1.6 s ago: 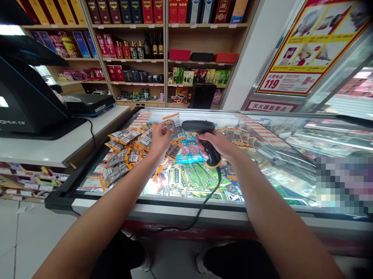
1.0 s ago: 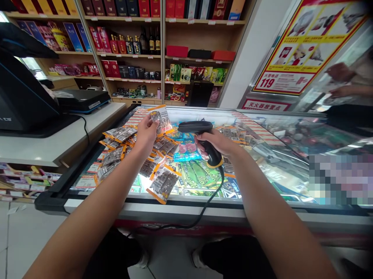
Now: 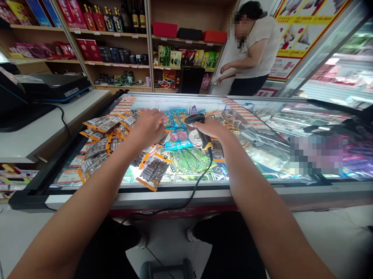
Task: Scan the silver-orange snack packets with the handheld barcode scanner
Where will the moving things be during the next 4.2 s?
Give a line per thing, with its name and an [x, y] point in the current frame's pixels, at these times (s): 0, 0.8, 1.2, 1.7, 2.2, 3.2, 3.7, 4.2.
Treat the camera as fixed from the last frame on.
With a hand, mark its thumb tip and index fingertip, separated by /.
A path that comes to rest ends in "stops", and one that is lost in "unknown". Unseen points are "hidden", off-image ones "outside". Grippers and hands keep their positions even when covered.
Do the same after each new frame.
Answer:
black handheld barcode scanner: [201, 129] [192, 129] [195, 116] [192, 127] [193, 127] [188, 128] [231, 127] hidden
silver-orange snack packet: hidden [180, 132] [178, 122] [155, 110] [154, 110] [150, 110] [141, 120] hidden
left hand: [163, 125]/[169, 123] [185, 137]/[180, 127] [174, 124]/[172, 120] [157, 113]/[146, 100] [156, 112]/[144, 100] [153, 113]/[142, 102] [144, 120]/[148, 115] [215, 154]/[204, 149]
right hand: [191, 126]/[199, 129] [184, 124]/[188, 128] [190, 112]/[187, 115] [183, 125]/[189, 130] [183, 123]/[191, 131] [178, 128]/[187, 134] [226, 121]/[224, 123] unknown

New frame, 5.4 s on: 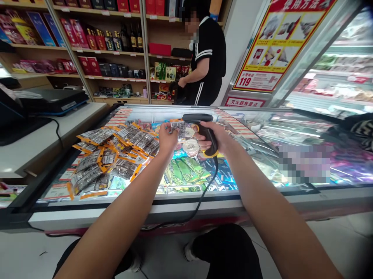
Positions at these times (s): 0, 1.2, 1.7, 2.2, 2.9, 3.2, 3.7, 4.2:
black handheld barcode scanner: [204, 131] [203, 138] [204, 137] [212, 127] [206, 140] [211, 131] [204, 138] hidden
silver-orange snack packet: [177, 130] [163, 145] [163, 145] hidden hidden hidden hidden hidden
silver-orange snack packet: hidden hidden [193, 147] [188, 140] [175, 130] [173, 129] hidden hidden
left hand: [178, 128]/[173, 125] [182, 145]/[186, 140] [197, 154]/[190, 150] [183, 138]/[186, 128] [175, 134]/[180, 122] [169, 132]/[173, 121] [181, 144]/[182, 137] [182, 136]/[183, 126]
right hand: [199, 123]/[199, 130] [197, 131]/[200, 141] [197, 128]/[197, 136] [208, 121]/[205, 126] [198, 135]/[199, 142] [205, 125]/[204, 131] [200, 130]/[201, 139] unknown

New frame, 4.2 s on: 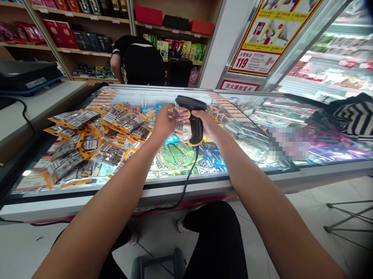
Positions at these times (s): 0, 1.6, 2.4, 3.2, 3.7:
black handheld barcode scanner: hidden [199, 124] [201, 120] [204, 116] hidden
silver-orange snack packet: hidden [185, 125] hidden [153, 117] hidden
left hand: [174, 119]/[175, 108] [181, 128]/[180, 124] unknown

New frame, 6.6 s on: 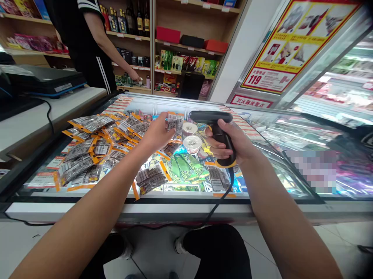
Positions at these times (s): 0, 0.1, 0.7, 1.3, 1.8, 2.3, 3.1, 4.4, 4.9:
black handheld barcode scanner: [218, 133] [224, 128] [231, 123] [225, 134] [225, 133] [232, 129] [225, 132] [221, 141] [219, 142]
silver-orange snack packet: [174, 124] [166, 119] [167, 131] hidden hidden hidden hidden hidden hidden
silver-orange snack packet: hidden hidden hidden [186, 132] [182, 127] [148, 125] [151, 129] hidden hidden
silver-orange snack packet: [219, 179] [219, 179] [219, 179] [219, 179] [219, 179] [219, 179] hidden [176, 118] [176, 118]
left hand: [172, 128]/[171, 119] [165, 124]/[163, 110] [211, 162]/[202, 152] [186, 134]/[185, 121] [180, 129]/[181, 113] [158, 121]/[157, 112] [215, 179]/[216, 163] [168, 121]/[172, 108] [168, 122]/[173, 109]
right hand: [218, 118]/[212, 134] [224, 111]/[216, 128] [237, 101]/[224, 118] [227, 123]/[218, 138] [225, 121]/[217, 136] [229, 117]/[226, 129] [220, 117]/[218, 128] [219, 127]/[212, 144] [215, 131]/[210, 147]

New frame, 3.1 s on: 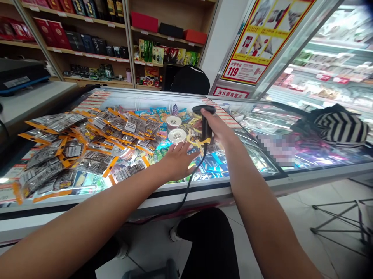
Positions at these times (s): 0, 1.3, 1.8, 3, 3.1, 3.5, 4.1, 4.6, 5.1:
black handheld barcode scanner: [205, 122] [199, 130] [198, 131] [194, 126] [194, 125] [191, 126] [189, 125] [185, 125] [195, 119]
silver-orange snack packet: hidden [155, 111] [155, 111] [148, 100] [146, 100] [145, 98] [145, 97] [148, 97] [132, 105]
left hand: [198, 168]/[199, 152] [148, 114]/[151, 100] [148, 115]/[152, 101] [146, 105]/[143, 92] [145, 103]/[142, 92] [144, 105]/[143, 91] [143, 104]/[142, 91] [148, 104]/[146, 92] [132, 102]/[135, 95]
right hand: [200, 107]/[199, 119] [196, 116]/[192, 134] [193, 120]/[191, 137] [189, 129]/[191, 132] [187, 131]/[189, 132] [182, 133]/[186, 137] [180, 135]/[189, 140] [176, 137]/[182, 135] [187, 118]/[190, 124]

